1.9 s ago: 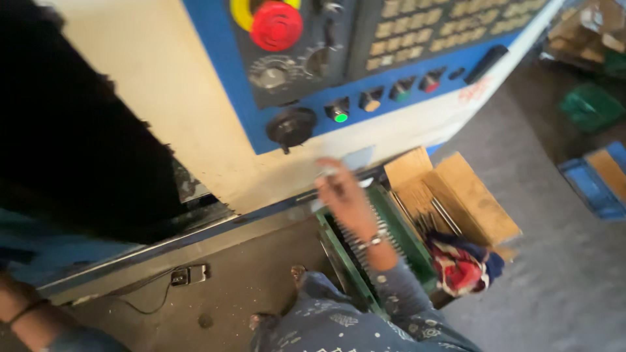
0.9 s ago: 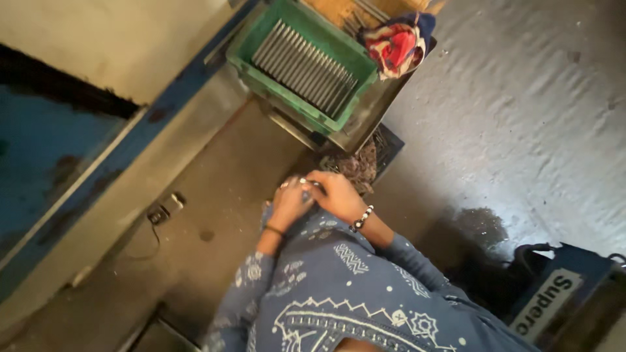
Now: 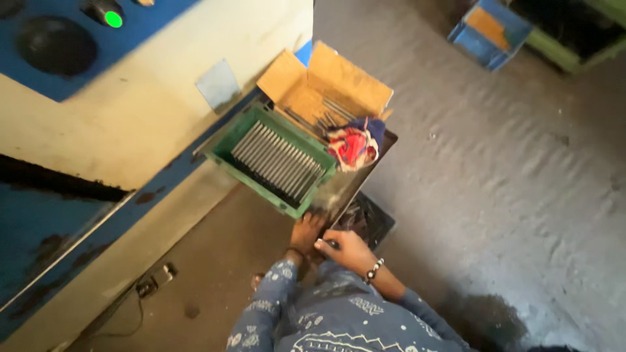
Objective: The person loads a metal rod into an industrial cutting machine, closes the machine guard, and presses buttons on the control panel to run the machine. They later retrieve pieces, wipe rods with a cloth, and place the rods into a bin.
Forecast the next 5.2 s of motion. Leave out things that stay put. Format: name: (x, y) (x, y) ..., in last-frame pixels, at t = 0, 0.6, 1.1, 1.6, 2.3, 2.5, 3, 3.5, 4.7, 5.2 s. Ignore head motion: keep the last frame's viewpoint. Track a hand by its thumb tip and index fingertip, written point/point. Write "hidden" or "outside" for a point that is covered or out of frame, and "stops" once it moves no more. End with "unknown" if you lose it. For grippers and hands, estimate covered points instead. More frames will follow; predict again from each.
single steel rod: (330, 242) (307, 227) (327, 238) (316, 236) (336, 203) (354, 193) (338, 195) (307, 175) hidden hidden
small metal gauge: hidden (296, 234) (296, 229) (293, 219) (285, 223) (301, 238) (315, 221) hidden hidden hidden
beige patterned cloth: (353, 220) (353, 220) (353, 220) (353, 220) (353, 220) (353, 220) (353, 220) (353, 220) (353, 220) (354, 248)
left hand: (323, 231)/(330, 208) (302, 230)/(300, 222) (301, 225)/(300, 217) (297, 218)/(297, 207) (289, 219)/(283, 206) (297, 220)/(301, 220) (322, 224)/(319, 214) (266, 280)/(270, 275) (332, 295)/(326, 286) (355, 265)/(361, 246)
right hand: (317, 245)/(324, 242) (300, 219)/(305, 232) (302, 223)/(304, 235) (300, 215)/(298, 219) (328, 173)/(322, 179) (354, 167)/(349, 174) (340, 178)/(337, 177) (294, 173)/(298, 169) (386, 307)/(398, 281) (353, 282)/(357, 249)

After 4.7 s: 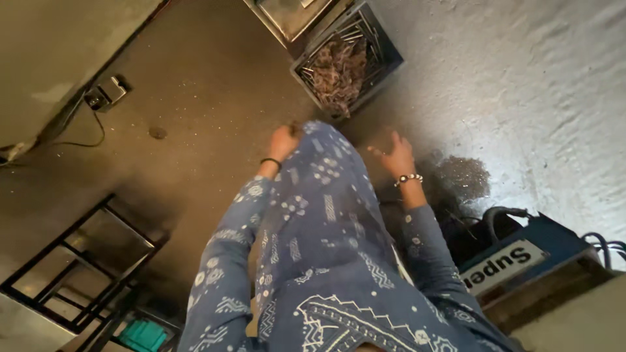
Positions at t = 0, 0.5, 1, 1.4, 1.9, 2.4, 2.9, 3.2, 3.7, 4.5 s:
beige patterned cloth: (336, 73) (342, 71) (330, 67) (339, 87) (320, 75) (325, 79) (327, 65) (325, 80) (338, 60) (297, 93)
left hand: (306, 127)/(302, 116) (342, 99)/(355, 75) (312, 54)/(310, 48) (348, 128)/(340, 111) (333, 132)/(324, 120) (334, 128)/(325, 117) (330, 120)/(319, 110) (329, 122)/(320, 112) (325, 112)/(313, 106) (283, 99)/(272, 93)
right hand: (366, 147)/(389, 121) (335, 117)/(349, 78) (347, 80)/(364, 71) (347, 83)/(348, 73) (305, 90)/(310, 70) (315, 89)/(318, 75) (315, 62)/(319, 47) (314, 102)/(314, 91) (340, 53)/(342, 44) (319, 88)/(337, 86)

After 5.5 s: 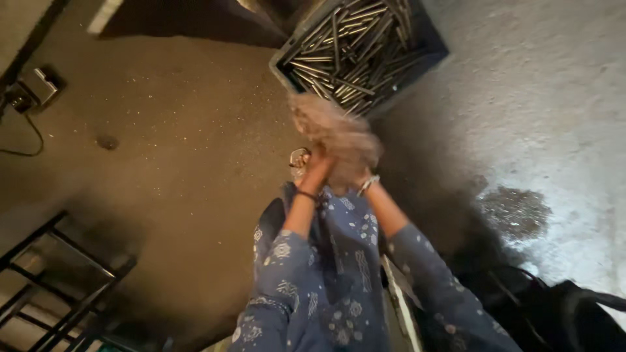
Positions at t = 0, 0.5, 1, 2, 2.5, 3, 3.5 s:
beige patterned cloth: (335, 135) (329, 128) outside outside outside (64, 236) (276, 190)
bunch of steel rods: (353, 199) outside hidden hidden hidden hidden hidden
left hand: (337, 129)/(334, 135) (320, 102)/(319, 134) outside outside outside (71, 225)/(85, 209) (255, 161)/(270, 171)
right hand: (325, 126)/(324, 141) (341, 206)/(335, 214) unknown

